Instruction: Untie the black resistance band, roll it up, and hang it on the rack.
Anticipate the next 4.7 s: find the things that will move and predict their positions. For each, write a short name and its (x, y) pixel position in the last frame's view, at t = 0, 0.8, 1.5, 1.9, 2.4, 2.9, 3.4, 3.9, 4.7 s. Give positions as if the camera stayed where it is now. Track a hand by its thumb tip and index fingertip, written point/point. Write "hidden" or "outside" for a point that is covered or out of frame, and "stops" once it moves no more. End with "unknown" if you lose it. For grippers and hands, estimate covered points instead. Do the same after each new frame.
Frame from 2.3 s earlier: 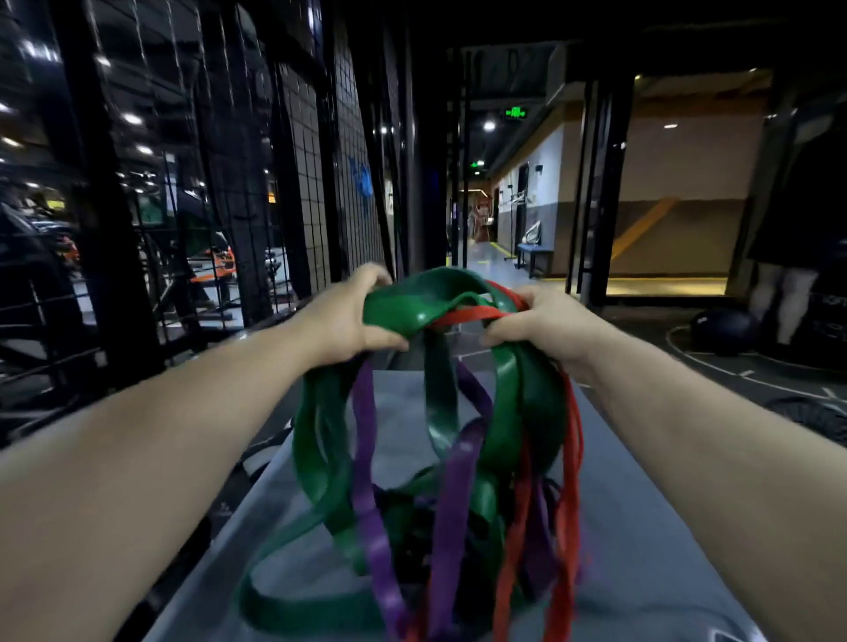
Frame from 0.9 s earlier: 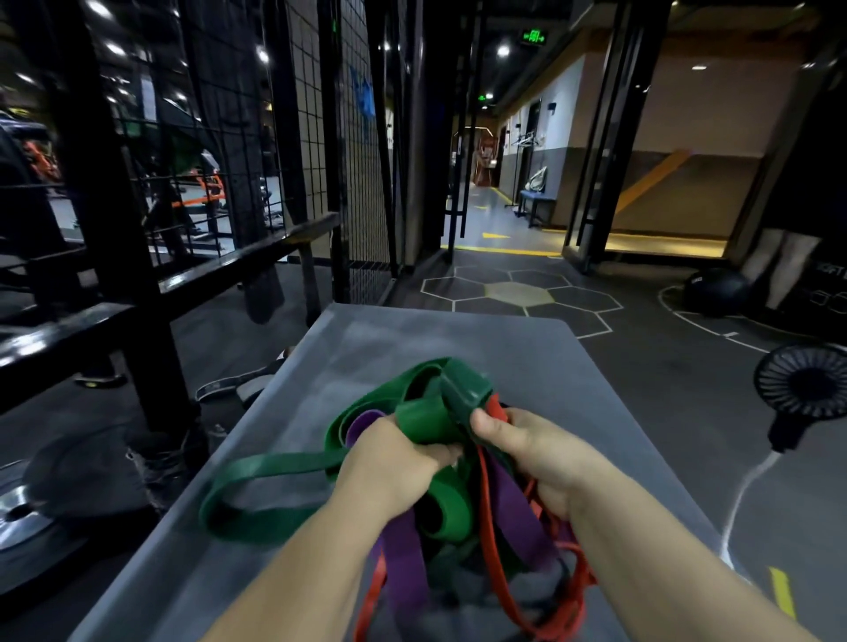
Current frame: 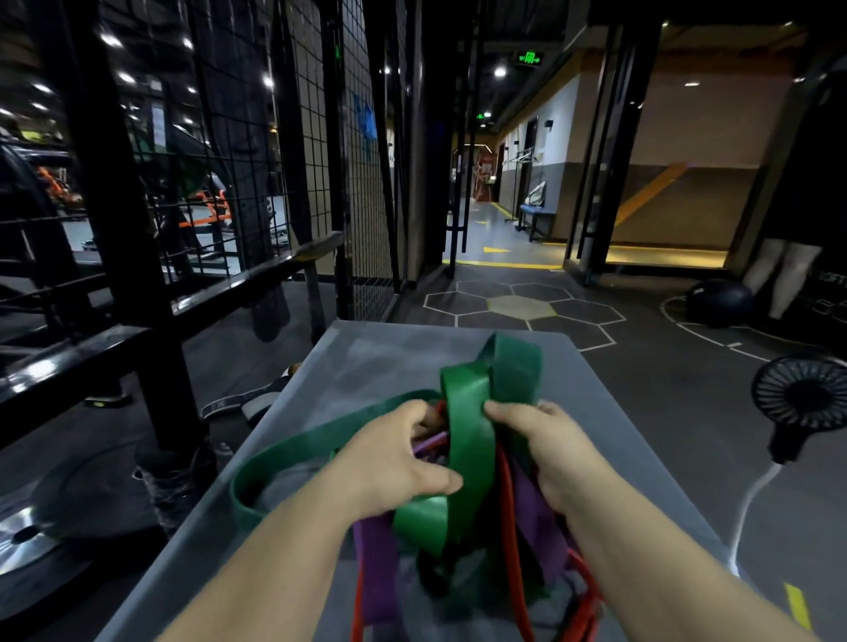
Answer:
bright green resistance band: (466, 437) (477, 323) (426, 411) (418, 509) (432, 473) (411, 503) (480, 210) (514, 218) (481, 479)
purple resistance band: (457, 516) (397, 385) (415, 361) (439, 477) (439, 505) (417, 465) (367, 177) (371, 218) (388, 376)
thin red resistance band: (513, 543) (561, 339) (470, 390) (465, 495) (458, 499) (480, 455) (394, 257) (302, 370) (374, 376)
dark green resistance band: (357, 430) (476, 346) (515, 320) (509, 451) (490, 467) (521, 444) (594, 285) (631, 293) (298, 476)
black resistance band: (437, 569) (433, 491) (498, 452) (496, 527) (504, 545) (471, 468) (421, 354) (468, 325) (459, 535)
left hand: (467, 484)/(451, 432) (392, 251)/(397, 234) (284, 260)/(283, 251) (338, 454)/(331, 427) (450, 464)/(411, 454) (418, 378)/(406, 377) outside (173, 86)/(141, 88) (393, 184)/(393, 197)
right hand: (479, 415)/(471, 406) (537, 227)/(528, 235) (571, 257)/(572, 273) (528, 444)/(553, 455) (519, 428)/(587, 385) (484, 404)/(477, 421) (664, 141)/(658, 150) (763, 150)/(754, 163) (410, 279)/(455, 288)

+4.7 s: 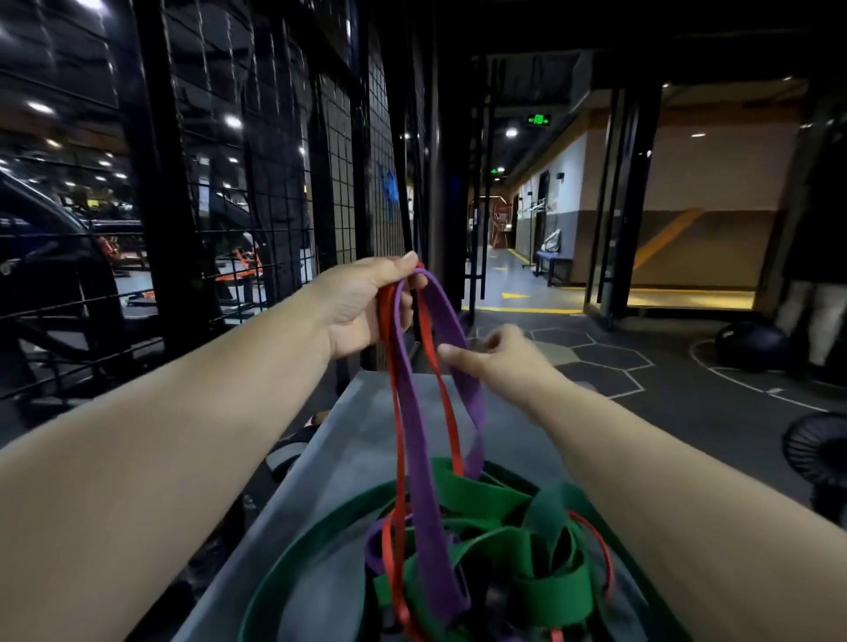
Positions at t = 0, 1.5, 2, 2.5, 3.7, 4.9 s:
bright green resistance band: (510, 543) (583, 397) (497, 507) (497, 507) (554, 434) (614, 594)
purple resistance band: (417, 437) (524, 171) (517, 281) (473, 356) (396, 400) (452, 633)
thin red resistance band: (404, 437) (390, 329) (547, 265) (440, 389) (409, 381) (396, 596)
black resistance band: (490, 602) (521, 409) hidden hidden (521, 470) (541, 566)
left hand: (420, 262)/(420, 275) (377, 169)/(386, 174) (598, 328)/(531, 278) (472, 294)/(479, 296) (403, 302)/(403, 311) (411, 625)/(359, 592)
right hand: (436, 343)/(477, 348) (532, 94)/(545, 112) unknown

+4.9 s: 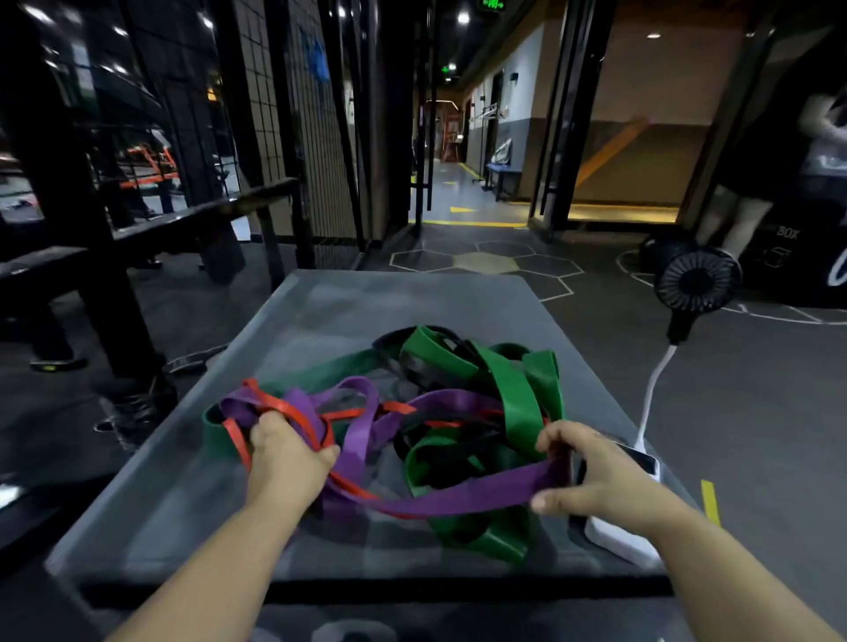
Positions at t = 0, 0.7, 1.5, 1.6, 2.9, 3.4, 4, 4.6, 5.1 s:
bright green resistance band: (503, 397) (494, 391) (431, 423) (434, 413) (469, 404) (466, 308) (461, 368) (456, 373) (445, 432)
purple resistance band: (371, 443) (353, 436) (213, 390) (204, 425) (152, 425) (158, 356) (215, 398) (133, 418) (133, 418)
thin red resistance band: (324, 430) (342, 416) (281, 380) (297, 389) (314, 388) (362, 332) (367, 394) (378, 446) (368, 445)
dark green resistance band: (311, 384) (311, 384) (311, 384) (311, 384) (311, 384) (332, 289) (318, 400) stops
black resistance band: (430, 364) (430, 364) (377, 323) (375, 347) (376, 358) (312, 253) (337, 330) stops
left hand: (338, 450)/(289, 429) (521, 509)/(507, 482) (353, 376)/(373, 358) (363, 415)/(383, 396) (334, 402)/(344, 384) (336, 362)/(350, 316) (352, 430)/(343, 417) (336, 439)/(322, 454) (355, 402)/(331, 422)
right hand: (531, 504)/(537, 457) (500, 432)/(533, 413) (439, 307)/(460, 320) (443, 361)/(459, 357) (415, 385)/(441, 369) (424, 244)/(439, 244) (474, 257)/(496, 282) (484, 351)/(534, 352) (402, 416)/(409, 364)

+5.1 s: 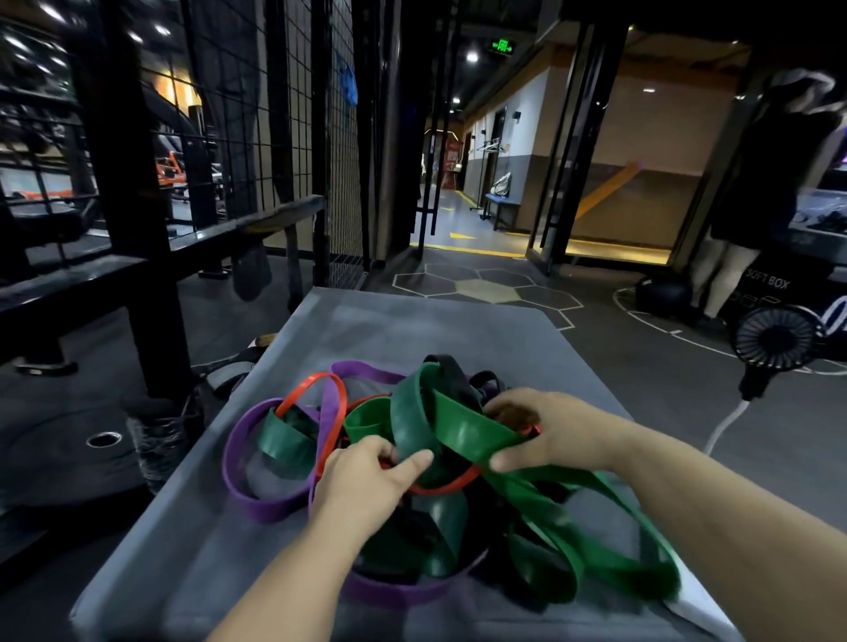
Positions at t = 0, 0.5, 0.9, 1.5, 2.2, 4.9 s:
bright green resistance band: (529, 483) (529, 380) (564, 289) (638, 208) (731, 94) (687, 220)
purple resistance band: (265, 483) (265, 483) (265, 483) (265, 483) (265, 483) (505, 324)
thin red resistance band: (423, 487) (431, 450) (444, 421) (496, 364) (544, 393) (469, 325)
dark green resistance band: (417, 443) (381, 438) (381, 410) (467, 356) (548, 377) (422, 396)
black resistance band: (463, 384) (463, 384) (463, 384) (571, 246) (575, 217) (587, 293)
left hand: (427, 443)/(397, 463) (365, 412)/(349, 428) (372, 351)/(358, 373) (434, 241)/(423, 255) (581, 185)/(576, 176) (572, 50)/(568, 74)
right hand: (486, 464)/(480, 404) (537, 321)/(528, 327) (577, 238)/(609, 235) outside outside (657, 93)/(642, 97)

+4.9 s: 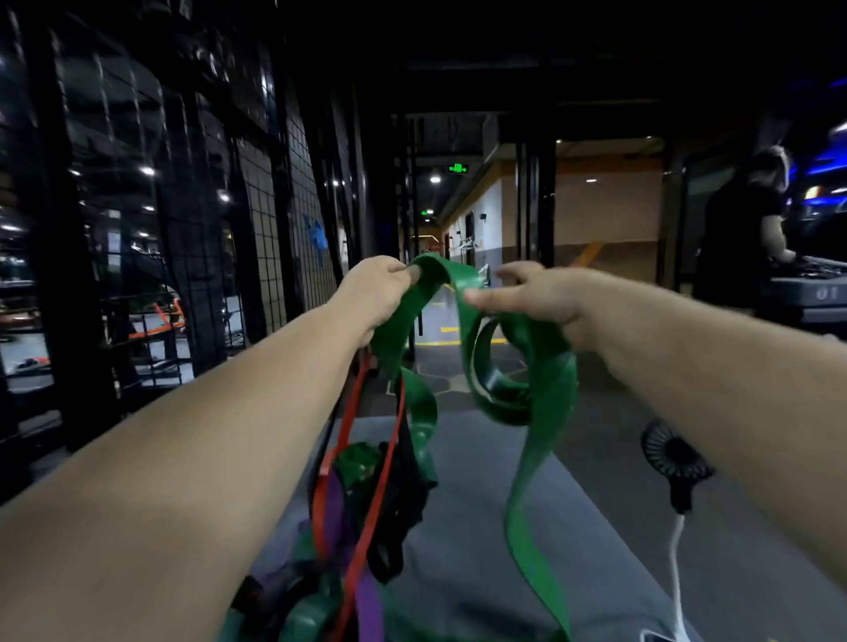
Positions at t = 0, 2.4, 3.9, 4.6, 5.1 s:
bright green resistance band: (536, 377) (539, 424) (465, 615) (492, 432) (508, 430)
purple resistance band: (337, 543) (255, 622) (255, 622) (304, 560) (277, 611)
thin red resistance band: (364, 503) outside outside (389, 574) (424, 533)
dark green resistance band: (311, 596) (317, 558) (317, 558) (382, 537) (436, 498)
black resistance band: (394, 510) outside outside (272, 479) (300, 544)
left hand: (420, 261)/(422, 275) (321, 432)/(323, 415) (288, 630)/(252, 573) (230, 506)/(246, 472) (457, 536)/(415, 471)
right hand: (455, 314)/(485, 281) (507, 337)/(504, 344) outside/(363, 634) (495, 333)/(497, 352) (486, 318)/(485, 340)

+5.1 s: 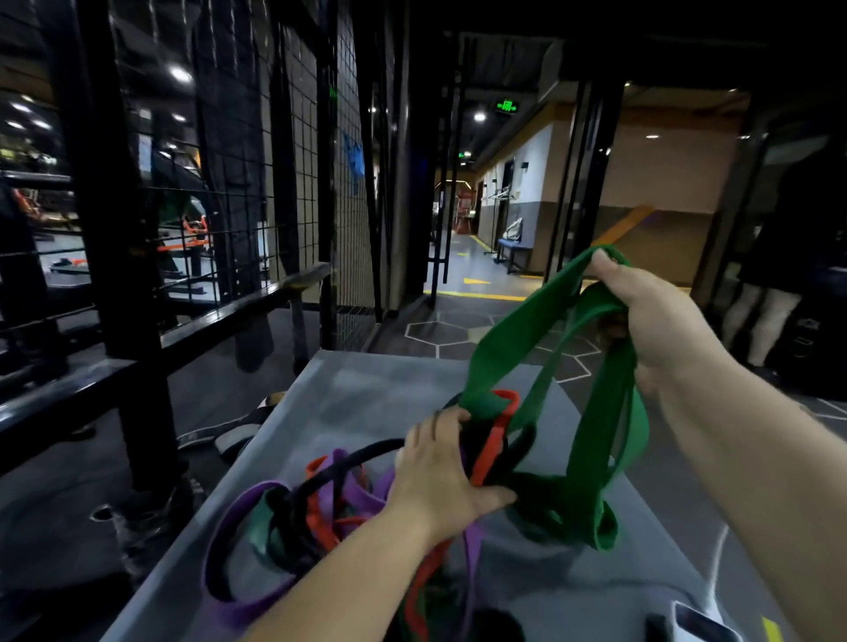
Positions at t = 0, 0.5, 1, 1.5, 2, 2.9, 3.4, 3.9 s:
bright green resistance band: (596, 384) (643, 320) (622, 290) (636, 56) (647, 338) (571, 539) (533, 556) (557, 536)
purple resistance band: (318, 529) (321, 542) (392, 497) (190, 239) (321, 460) (227, 606) (286, 616) (277, 639)
thin red resistance band: (470, 477) (440, 461) (472, 425) outside (381, 308) (306, 562) (335, 586) (307, 590)
dark green resistance band: (483, 443) (466, 437) (467, 371) (351, 218) (408, 383) (389, 528) (397, 557) (395, 551)
black resistance band: (351, 470) (411, 425) (422, 351) (352, 29) (389, 424) (467, 565) (469, 585) (465, 574)
left hand: (510, 486)/(466, 413) (377, 569)/(379, 488) (496, 416)/(492, 400) outside (399, 236)/(417, 218) (327, 472)/(303, 476) (394, 503)/(368, 462) (362, 511)/(359, 492)
right hand: (590, 251)/(583, 278) (698, 150)/(674, 193) (657, 8)/(624, 73) outside/(660, 63) (600, 222)/(596, 281) (522, 448)/(541, 495) (538, 521)/(533, 504) (529, 457)/(540, 490)

